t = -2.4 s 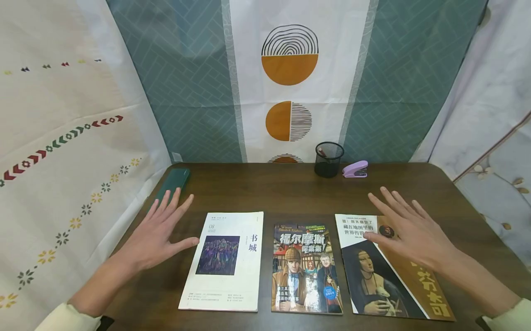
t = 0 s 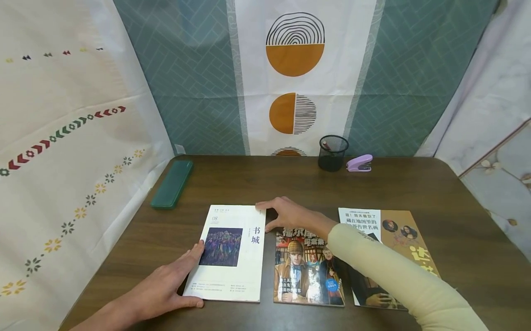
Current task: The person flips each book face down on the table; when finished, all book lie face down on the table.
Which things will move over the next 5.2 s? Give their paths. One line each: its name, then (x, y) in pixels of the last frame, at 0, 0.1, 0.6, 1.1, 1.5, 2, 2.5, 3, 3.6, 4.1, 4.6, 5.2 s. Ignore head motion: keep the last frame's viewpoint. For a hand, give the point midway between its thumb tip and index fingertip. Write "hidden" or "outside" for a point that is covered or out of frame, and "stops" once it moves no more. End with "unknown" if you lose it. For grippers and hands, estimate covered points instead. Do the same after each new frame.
white magazine with pale green back cover: (228, 250) (228, 250) (229, 247) (226, 226) (223, 218) (220, 199) (216, 193) (220, 194) (227, 207) (230, 217) (233, 225) (234, 230)
left hand: (202, 272) (203, 275) (204, 277) (191, 247) (182, 232) (169, 209) (162, 195) (162, 201) (174, 220) (181, 239) (187, 255) (192, 266)
right hand: (257, 219) (257, 219) (257, 219) (257, 215) (257, 209) (261, 207) (267, 198) (276, 187) (275, 181) (267, 181) (261, 182) (255, 184)

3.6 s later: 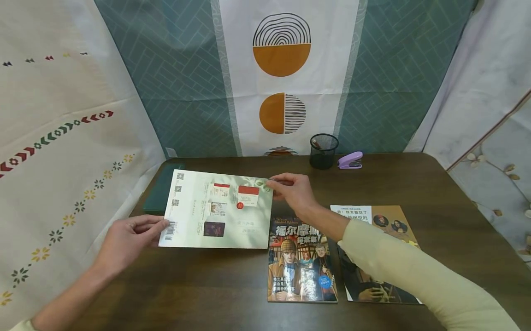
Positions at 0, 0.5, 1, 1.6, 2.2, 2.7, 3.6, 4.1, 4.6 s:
white magazine with pale green back cover: (218, 208) (222, 218) (225, 226) (226, 231) stops
left hand: (165, 223) (173, 242) (179, 259) (185, 269) (185, 270) (184, 270) (188, 236) stops
right hand: (266, 181) (258, 181) (252, 182) (246, 184) (247, 191) (246, 195) (252, 197) (256, 217) (257, 224)

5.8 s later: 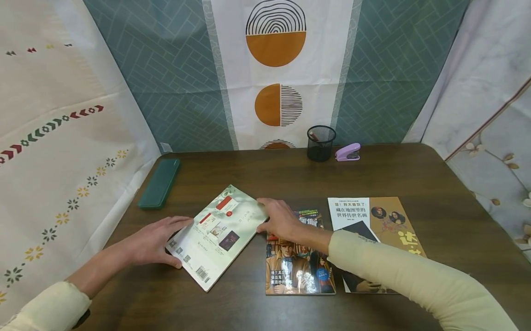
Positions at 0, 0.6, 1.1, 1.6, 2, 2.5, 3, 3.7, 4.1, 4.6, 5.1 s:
white magazine with pale green back cover: (218, 234) (216, 237) (214, 240) (215, 242) stops
left hand: (186, 243) (184, 252) (184, 262) (183, 269) (184, 275) (184, 276) (185, 256) (228, 214) (255, 227) (271, 255) (274, 267)
right hand: (254, 214) (248, 211) (245, 210) (243, 210) (243, 210) (244, 209) (249, 203) (285, 203) (306, 206) (312, 215) (311, 219)

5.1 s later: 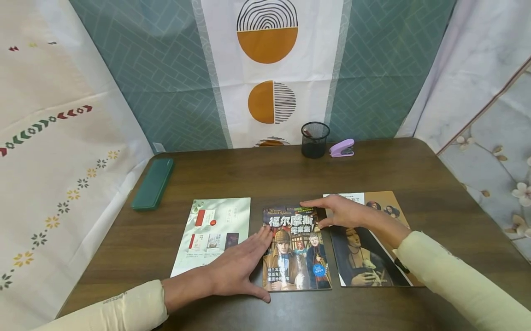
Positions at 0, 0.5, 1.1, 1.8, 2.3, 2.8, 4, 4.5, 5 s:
Sherlock Holmes book with black back cover: (295, 246) (293, 247) (291, 239) (283, 221) (281, 207) (280, 205) (282, 207) (285, 215) (286, 222)
left hand: (270, 265) (271, 269) (265, 254) (251, 233) (238, 227) (236, 219) (240, 235) (249, 245) (257, 256)
right hand: (307, 216) (306, 217) (307, 215) (309, 209) (317, 206) (322, 203) (317, 173) (308, 172) (300, 177)

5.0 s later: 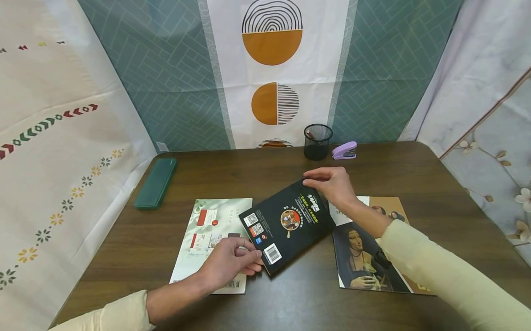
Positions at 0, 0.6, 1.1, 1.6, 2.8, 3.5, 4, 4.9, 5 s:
Sherlock Holmes book with black back cover: (288, 223) (288, 229) (287, 232) (288, 233) (287, 234) (287, 233) (287, 237) (289, 244) (289, 245)
left hand: (258, 257) (260, 264) (262, 268) (263, 269) (242, 226) (250, 234) (252, 240) (258, 261) (258, 263)
right hand: (303, 178) (294, 183) (291, 187) (291, 189) (308, 193) (317, 217) (317, 218) (313, 216) (312, 216)

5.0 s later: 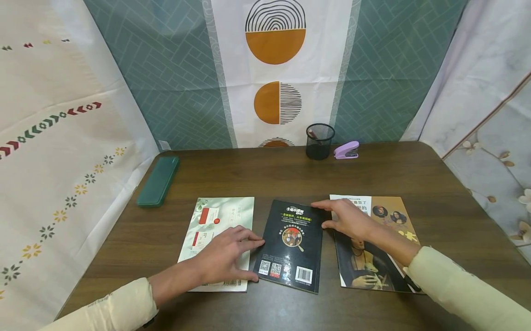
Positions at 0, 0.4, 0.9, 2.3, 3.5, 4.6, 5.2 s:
left hand: (260, 262) (261, 270) (263, 276) (294, 218) (346, 261) (347, 267) (344, 252)
right hand: (314, 215) (311, 215) (310, 217) (362, 192) (388, 198) (389, 202) (393, 208)

